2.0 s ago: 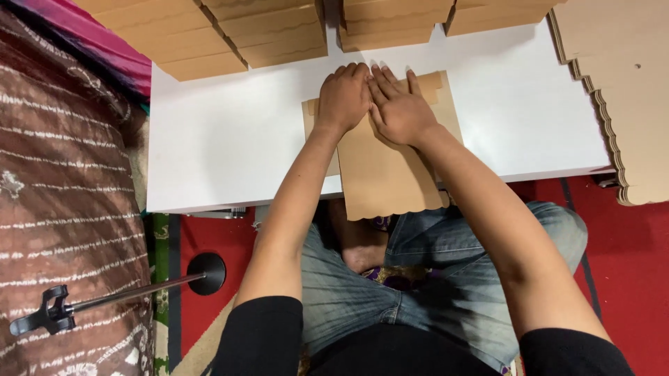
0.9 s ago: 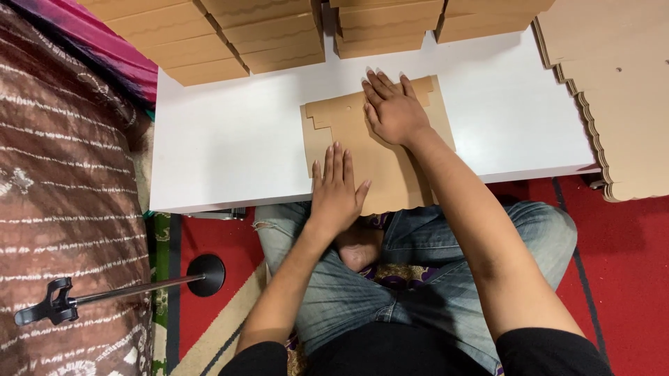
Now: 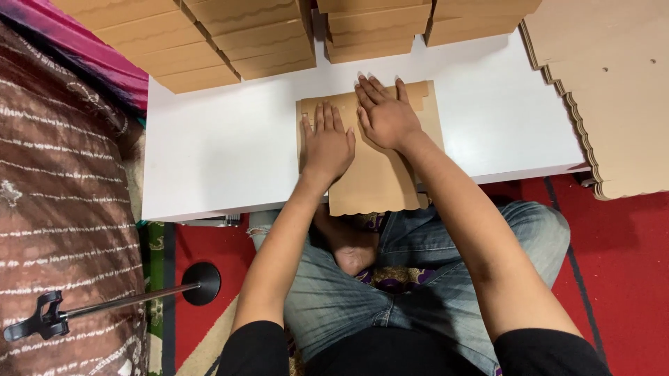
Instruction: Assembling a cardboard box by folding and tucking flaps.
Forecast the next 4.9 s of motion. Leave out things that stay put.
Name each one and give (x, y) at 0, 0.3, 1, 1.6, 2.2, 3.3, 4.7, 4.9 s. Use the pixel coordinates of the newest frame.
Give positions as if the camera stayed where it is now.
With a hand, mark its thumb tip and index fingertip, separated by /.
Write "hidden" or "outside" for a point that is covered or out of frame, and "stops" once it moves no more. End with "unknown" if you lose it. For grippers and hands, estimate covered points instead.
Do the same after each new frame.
left hand: (351, 130)/(334, 110) (354, 127)/(342, 103) (361, 184)/(340, 157) (356, 180)/(341, 156) (353, 115)/(345, 93) stops
right hand: (358, 109)/(355, 89) (358, 110)/(355, 89) (358, 112)/(354, 91) (357, 112)/(354, 91) (357, 112)/(353, 91) (358, 112)/(353, 92) (401, 200)/(406, 166) (402, 200)/(408, 168)

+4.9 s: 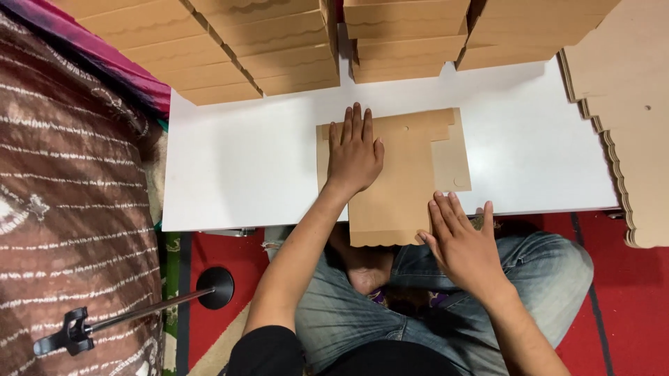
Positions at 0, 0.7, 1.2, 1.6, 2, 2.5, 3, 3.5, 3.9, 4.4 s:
left hand: (377, 141)/(368, 112) (380, 144)/(369, 116) (380, 150)/(362, 125) (377, 202)/(360, 174) (374, 234)/(357, 206) (371, 227)/(358, 205) (388, 162)/(369, 136) (388, 161)/(371, 134) unknown
right hand: (421, 233)/(428, 200) (407, 155)/(418, 129) (408, 156)/(417, 129) (408, 159)/(417, 132) (408, 159)/(416, 132) (408, 159)/(416, 133) (409, 159)/(417, 133) (407, 161)/(417, 135) (410, 191)/(422, 161) (421, 232)/(427, 202)

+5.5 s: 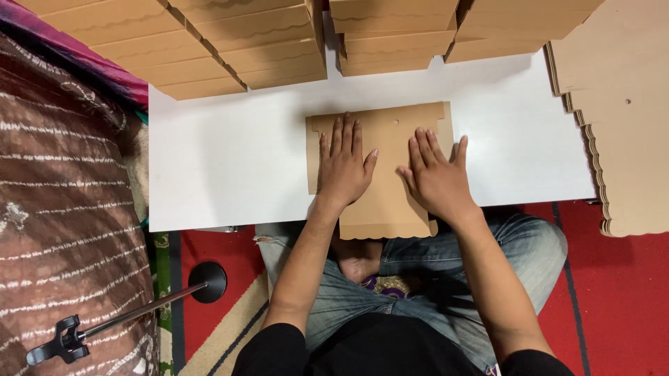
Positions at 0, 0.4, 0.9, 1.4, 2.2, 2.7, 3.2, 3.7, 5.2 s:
left hand: (374, 152)/(358, 124) (374, 152)/(358, 123) (374, 152)/(358, 124) (375, 151)/(358, 124) (374, 152)/(358, 124) (375, 152)/(358, 123) (375, 152)/(358, 123) (375, 161)/(356, 133) (360, 218)/(343, 208)
right hand: (397, 167)/(411, 140) (395, 143)/(406, 116) (398, 170)/(408, 141) (409, 228)/(416, 195) (401, 194)/(414, 163) (395, 141)/(404, 114) (397, 136)/(397, 112) stops

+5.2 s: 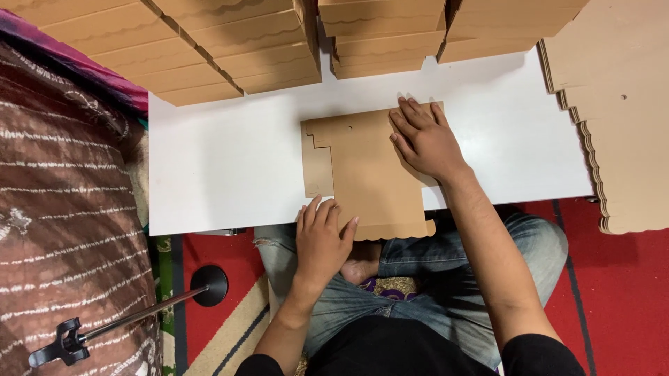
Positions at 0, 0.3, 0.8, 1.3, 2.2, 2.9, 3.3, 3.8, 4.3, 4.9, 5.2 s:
left hand: (357, 221)/(340, 211) (339, 215)/(338, 210) (334, 211)/(338, 209) (335, 194)/(340, 190) (346, 157)/(337, 157) (384, 148)/(356, 153) (377, 150)/(357, 153) (358, 152)/(353, 148) (385, 146)/(354, 144) (371, 142)/(352, 144) (377, 141)/(352, 144)

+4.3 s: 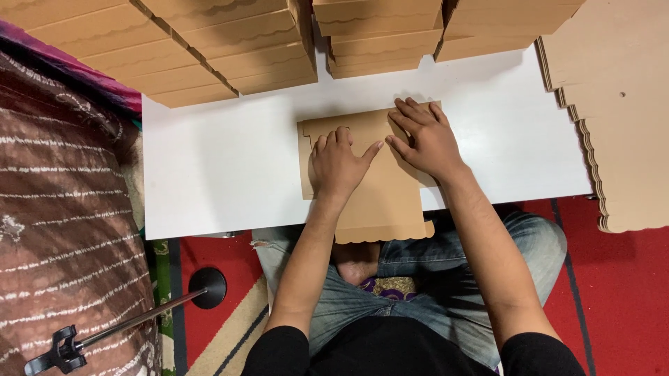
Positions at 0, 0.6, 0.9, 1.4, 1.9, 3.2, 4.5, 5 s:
left hand: (381, 146)/(350, 144) (367, 141)/(347, 144) (373, 140)/(347, 144) (376, 140)/(348, 143) (365, 142)/(347, 146) (323, 147)/(313, 148) (317, 144)/(308, 145) (332, 141)/(308, 142)
right hand: (390, 139)/(389, 116) (394, 133)/(390, 118) (389, 135)/(391, 112) (382, 137)/(395, 105) (389, 136)/(395, 109) (417, 131)/(416, 109) (417, 130)/(414, 110) (407, 132)/(413, 112)

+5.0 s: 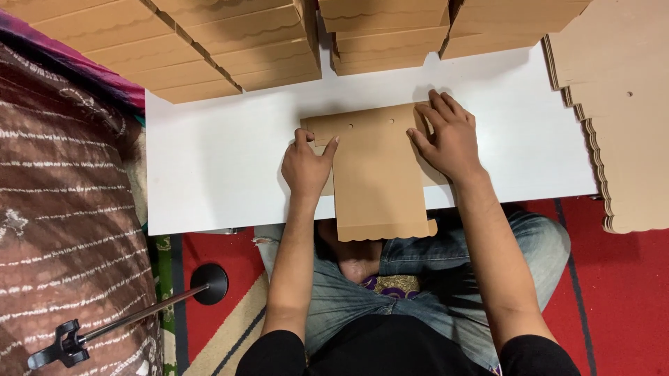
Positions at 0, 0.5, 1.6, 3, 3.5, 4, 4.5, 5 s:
left hand: (336, 139)/(312, 140) (346, 141)/(311, 134) (377, 141)/(355, 142) (372, 141)/(354, 142) (369, 143)/(354, 142) (353, 145)/(347, 147) (331, 146)/(327, 147) (341, 145)/(337, 148)
right hand: (411, 130)/(418, 110) (405, 132)/(417, 109) (389, 151)/(384, 142) (392, 148)/(386, 142) (392, 147)/(392, 143) (411, 138)/(416, 142) (421, 133)/(428, 137) (383, 154)/(382, 148)

